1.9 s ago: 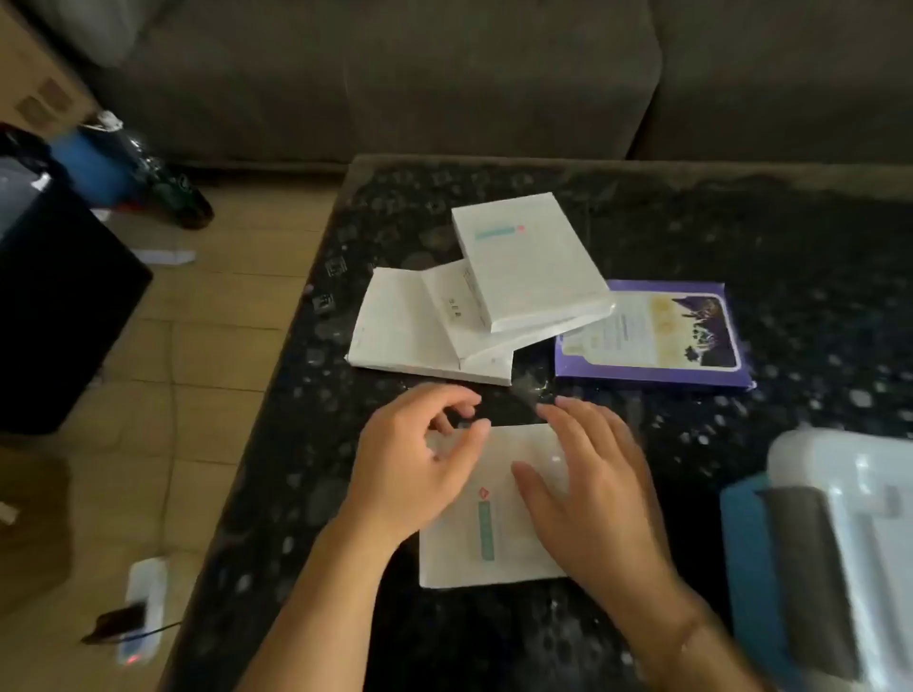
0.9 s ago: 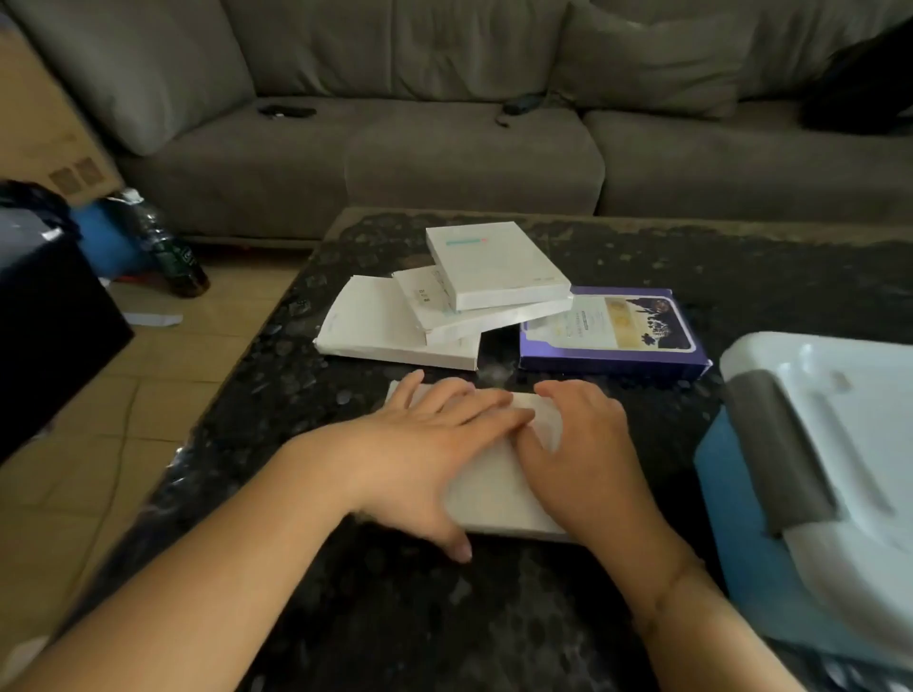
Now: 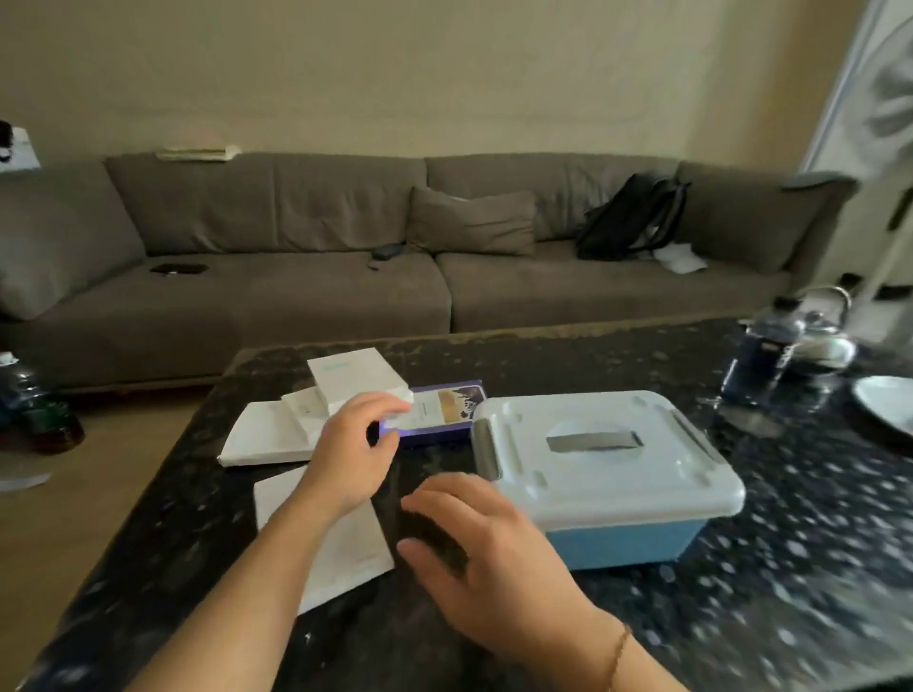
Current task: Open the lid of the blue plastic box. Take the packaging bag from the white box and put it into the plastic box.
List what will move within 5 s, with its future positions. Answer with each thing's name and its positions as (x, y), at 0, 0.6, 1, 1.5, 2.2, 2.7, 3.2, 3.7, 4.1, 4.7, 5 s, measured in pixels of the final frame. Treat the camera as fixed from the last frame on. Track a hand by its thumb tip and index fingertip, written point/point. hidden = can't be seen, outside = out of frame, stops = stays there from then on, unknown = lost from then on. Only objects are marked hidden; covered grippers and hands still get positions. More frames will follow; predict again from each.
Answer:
white carton with teal label: (322, 534) (322, 534) (322, 534) (322, 534) (322, 534) (322, 534) (322, 534) (322, 534) (322, 534) (303, 539) (263, 616)
white lid with gray handle: (599, 451) (564, 468) (547, 474) (537, 465) (544, 465) (544, 461) (758, 447) (783, 522) (776, 507) (776, 507) hidden
blue plastic box: (599, 525) (576, 518) (555, 522) (554, 517) (584, 481) (584, 481) (584, 481) (584, 481) (569, 497) (556, 489) (556, 489)
left hand: (395, 424)/(414, 401) (474, 428)/(464, 399) (445, 433)/(430, 398) (429, 438)/(418, 404) (427, 426)/(430, 405) (437, 424)/(441, 398) (459, 456)/(446, 414) (431, 454)/(421, 424) (475, 529)/(429, 452) (318, 614)/(325, 517) outside/(294, 602)
right hand: (394, 537)/(389, 493) (665, 434)/(671, 440) (647, 444)/(662, 485) (662, 453)/(670, 490) (573, 446)/(573, 420) (545, 438)/(543, 431) (756, 426)/(753, 426) (729, 473)/(728, 465) (665, 466)/(641, 445) outside/(270, 623) (309, 574)/(344, 533)

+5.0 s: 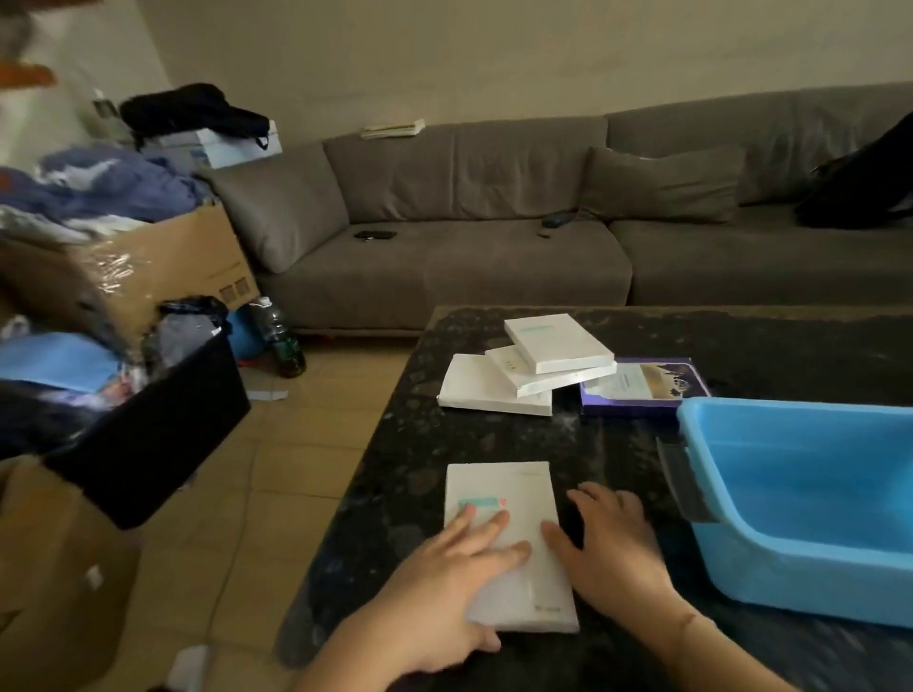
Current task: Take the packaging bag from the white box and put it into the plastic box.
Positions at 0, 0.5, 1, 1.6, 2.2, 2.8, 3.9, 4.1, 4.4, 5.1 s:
white carton with teal label: (506, 539) (485, 511) (494, 433) (516, 476) (513, 461) (502, 470) (483, 501) (468, 504) (464, 504) (478, 523)
left hand: (494, 629)/(532, 535) (521, 565)/(507, 484) (508, 486)/(497, 409) (509, 470)/(493, 431) (508, 472)/(511, 424) (500, 484)/(500, 431) (444, 458)/(447, 442) (424, 459)/(443, 431) (408, 449)/(441, 433) (430, 535)/(459, 490)
right hand: (542, 514)/(564, 486) (508, 479)/(538, 464) (476, 459)/(513, 384) (549, 444)/(559, 399) (523, 416)/(556, 380) (542, 406)/(538, 403) (494, 405)/(471, 410) (496, 432)/(476, 426) (484, 452)/(485, 432) (542, 497)/(516, 509)

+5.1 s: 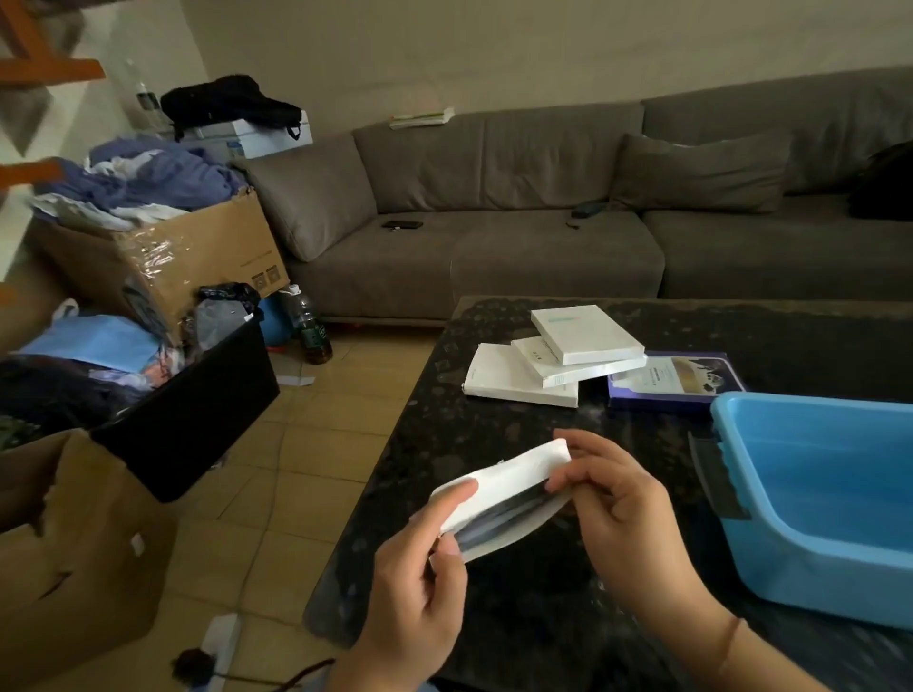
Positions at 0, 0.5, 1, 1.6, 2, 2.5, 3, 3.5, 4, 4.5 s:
white carton with teal label: (502, 507) (487, 509) (480, 497) (505, 501) (506, 499) (498, 488) stops
white sachet with teal label: hidden hidden hidden (569, 538) (578, 540) (584, 551) (721, 656) (890, 483) outside (862, 523)
left hand: (454, 516)/(484, 473) (466, 517)/(486, 458) (505, 543)/(521, 470) (555, 580)/(552, 485) (560, 594)/(570, 506) (544, 587)/(552, 497) (680, 550)/(671, 453) (817, 421)/(819, 408) (872, 364)/(876, 364) (775, 436)/(796, 443)
right hand: (566, 484)/(540, 494) (516, 554)/(510, 540) (525, 545)/(517, 544) (577, 554)/(564, 545) (577, 532)/(563, 552) (598, 538)/(596, 521) (761, 633)/(730, 615) outside outside (829, 468)/(819, 475)

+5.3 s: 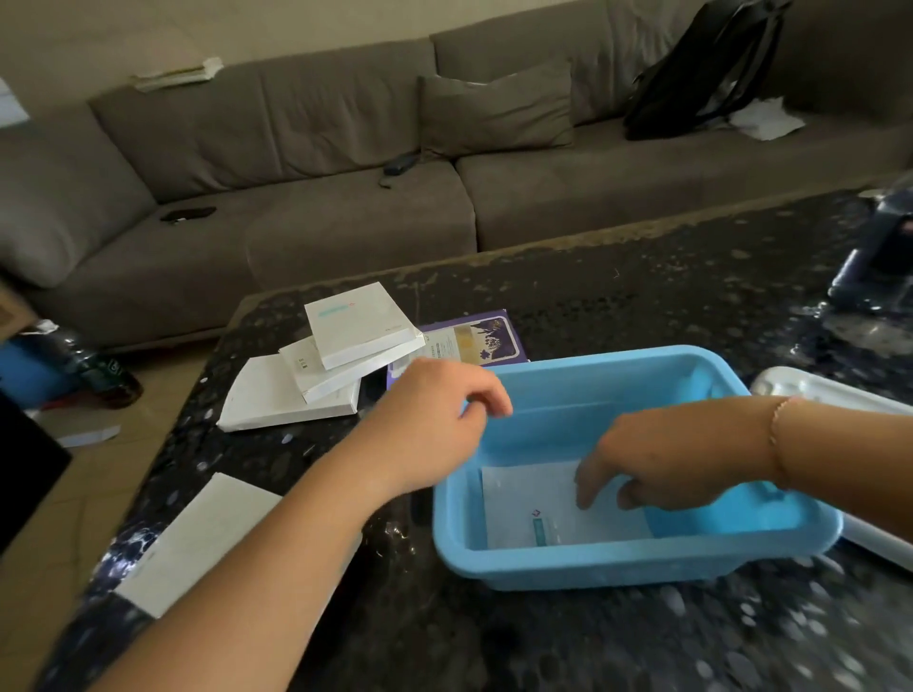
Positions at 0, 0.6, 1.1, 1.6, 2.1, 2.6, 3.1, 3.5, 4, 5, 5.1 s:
white carton with teal label: (240, 559) (244, 562) (214, 564) (206, 579) (227, 570) (232, 580) (251, 576) stops
white sachet with teal label: (564, 511) (537, 513) (537, 513) (537, 513) (537, 513) (537, 513) (537, 513) (537, 513) hidden hidden hidden
white sachet with teal label: hidden hidden hidden hidden (309, 644) (317, 661) outside outside (510, 495) (561, 499) (564, 502)
left hand: (480, 398)/(521, 414) (350, 629)/(304, 553) (211, 601)/(205, 627) (203, 628)/(200, 653) (234, 619)/(234, 636) (261, 659)/(258, 658) (293, 664)/(284, 623) outside/(359, 556) (455, 455)/(475, 403) (494, 426)/(516, 438) (496, 433)/(516, 439)
right hand: (611, 502)/(565, 500) (364, 512)/(329, 482) (246, 635)/(238, 655) (228, 606)/(233, 620) (317, 673)/outside (329, 607)/(353, 594) (365, 626)/(367, 660) outside (527, 570)/(521, 519) (638, 494)/(631, 467) (633, 500)/(616, 461)

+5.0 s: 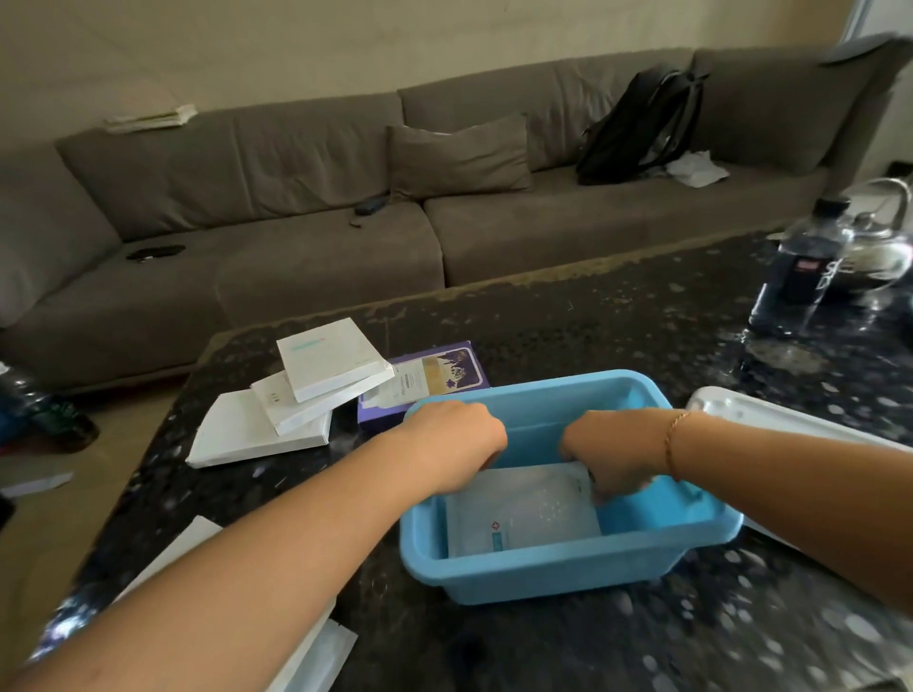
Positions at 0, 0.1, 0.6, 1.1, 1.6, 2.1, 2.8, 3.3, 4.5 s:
white carton with teal label: (221, 606) (221, 606) (221, 606) (221, 606) (214, 611) (186, 612) (182, 620) stops
white sachet with teal label: (521, 514) (523, 516) (525, 523) (470, 541) stops
white sachet with teal label: (322, 656) (322, 656) (322, 656) (322, 656) (322, 656) (266, 674) outside (370, 483) (543, 505)
left hand: (457, 448)/(478, 459) (460, 455)/(478, 460) (470, 536)/(486, 500) (328, 539)/(317, 531) (277, 686)/(265, 640) (216, 650)/(206, 665) (281, 690)/(282, 611) (337, 421)/(358, 397) (492, 514)/(506, 492)
right hand: (588, 505)/(583, 481) (584, 510)/(570, 476) (581, 534)/(535, 501) (365, 578)/(369, 563) (280, 684)/(322, 628) (260, 657)/outside outside (410, 448)/(432, 407) (554, 479)/(533, 454)

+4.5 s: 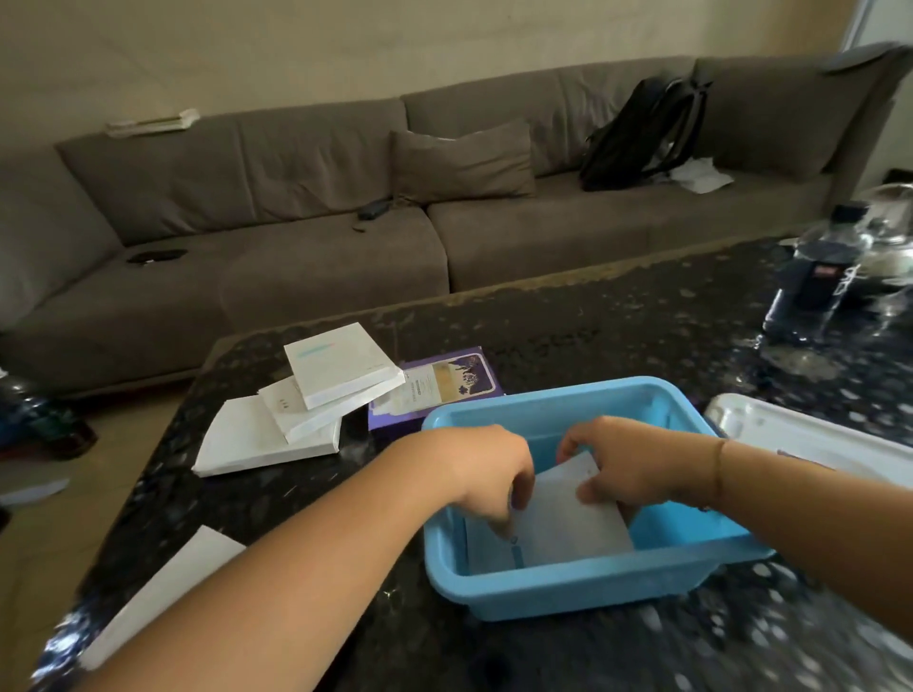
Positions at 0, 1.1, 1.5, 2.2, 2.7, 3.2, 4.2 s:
white carton with teal label: (193, 614) (193, 614) (180, 647) (154, 649) (150, 648) (142, 656) (154, 668)
white sachet with teal label: (568, 517) (525, 529) stops
white sachet with teal label: hidden hidden hidden hidden (249, 643) (244, 655) outside
left hand: (515, 526)/(527, 502) (336, 518)/(323, 523) (251, 679)/outside (204, 666)/(199, 673) (183, 653)/(194, 658) (195, 664)/(198, 663) outside
right hand: (576, 489)/(554, 463) (488, 442)/(503, 451) outside (225, 653)/(221, 654) (251, 654)/(239, 673) (244, 654)/outside (320, 667)/outside

